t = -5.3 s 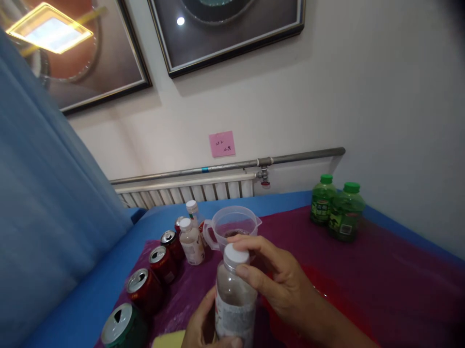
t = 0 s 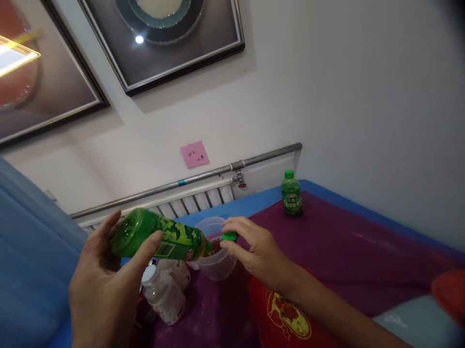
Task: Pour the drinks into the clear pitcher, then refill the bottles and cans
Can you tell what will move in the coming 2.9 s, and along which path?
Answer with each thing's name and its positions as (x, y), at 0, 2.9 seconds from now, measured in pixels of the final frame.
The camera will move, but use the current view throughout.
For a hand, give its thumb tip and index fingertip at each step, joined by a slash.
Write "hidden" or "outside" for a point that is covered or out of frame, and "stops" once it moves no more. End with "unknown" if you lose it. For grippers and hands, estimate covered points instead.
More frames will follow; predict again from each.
green tea bottle: (161, 239) outside
green bottle cap: (230, 236) (201, 279)
right hand: (223, 243)/(221, 237) (214, 281)/(202, 280)

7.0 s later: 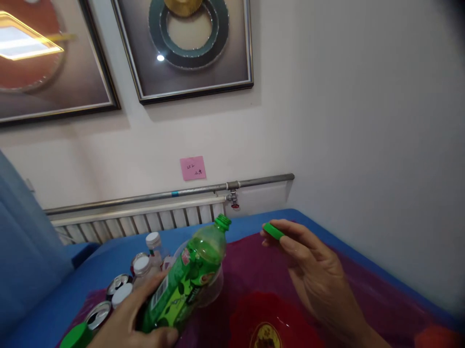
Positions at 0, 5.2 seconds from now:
green tea bottle: (185, 277) (254, 263)
green bottle cap: (272, 231) (324, 234)
right hand: (280, 234)/(272, 225) (337, 252)/(331, 224)

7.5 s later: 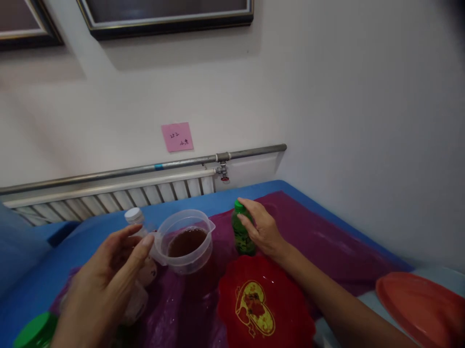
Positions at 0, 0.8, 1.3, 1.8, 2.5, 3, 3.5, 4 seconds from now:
red scalloped plate: (260, 304) (260, 304) (262, 320) (265, 318) (243, 303) (154, 211) (144, 201) (159, 194)
left hand: (153, 232)/(145, 227) (152, 235)/(141, 223) (167, 242)/(157, 230) (195, 260)/(185, 240) (201, 265)/(204, 262) (132, 235)/(133, 237) (117, 230)/(122, 223) (125, 224)/(119, 212)
right hand: (241, 215)/(236, 199) (254, 209)/(249, 196) (290, 293)/(291, 295) (296, 284)/(297, 287) (284, 244)/(283, 250) (234, 202)/(232, 208) (220, 218)/(216, 220) (217, 228)/(210, 227)

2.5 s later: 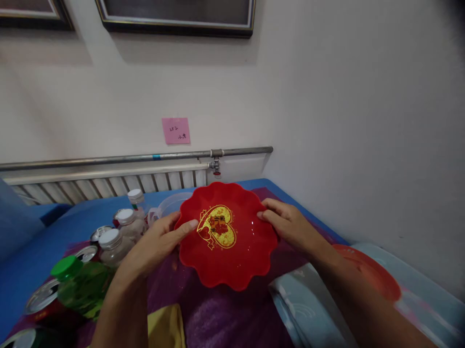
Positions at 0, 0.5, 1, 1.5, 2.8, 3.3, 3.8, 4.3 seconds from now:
red scalloped plate: (225, 234) (161, 186) (151, 180) (164, 174) (179, 180) (171, 183) stops
left hand: (198, 220)/(199, 223) (143, 202)/(142, 205) (131, 198)/(132, 196) (140, 192)/(131, 185) (154, 195)/(148, 185) (153, 200)/(147, 195) (161, 197)/(150, 189) (159, 199)/(149, 188)
right hand: (257, 212)/(256, 217) (224, 180)/(222, 186) (213, 194)/(210, 196) (210, 202)/(205, 201) (202, 216)/(192, 214) stops

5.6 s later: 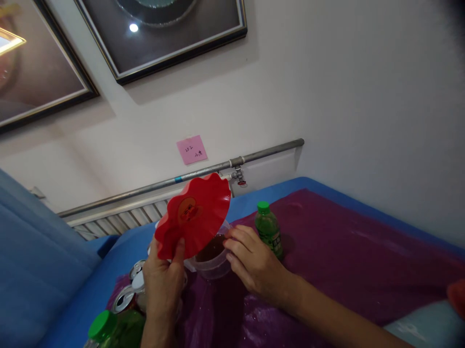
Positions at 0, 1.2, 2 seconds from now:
right hand: (231, 252)/(220, 247) (232, 252)/(219, 248) (261, 213)/(259, 193)

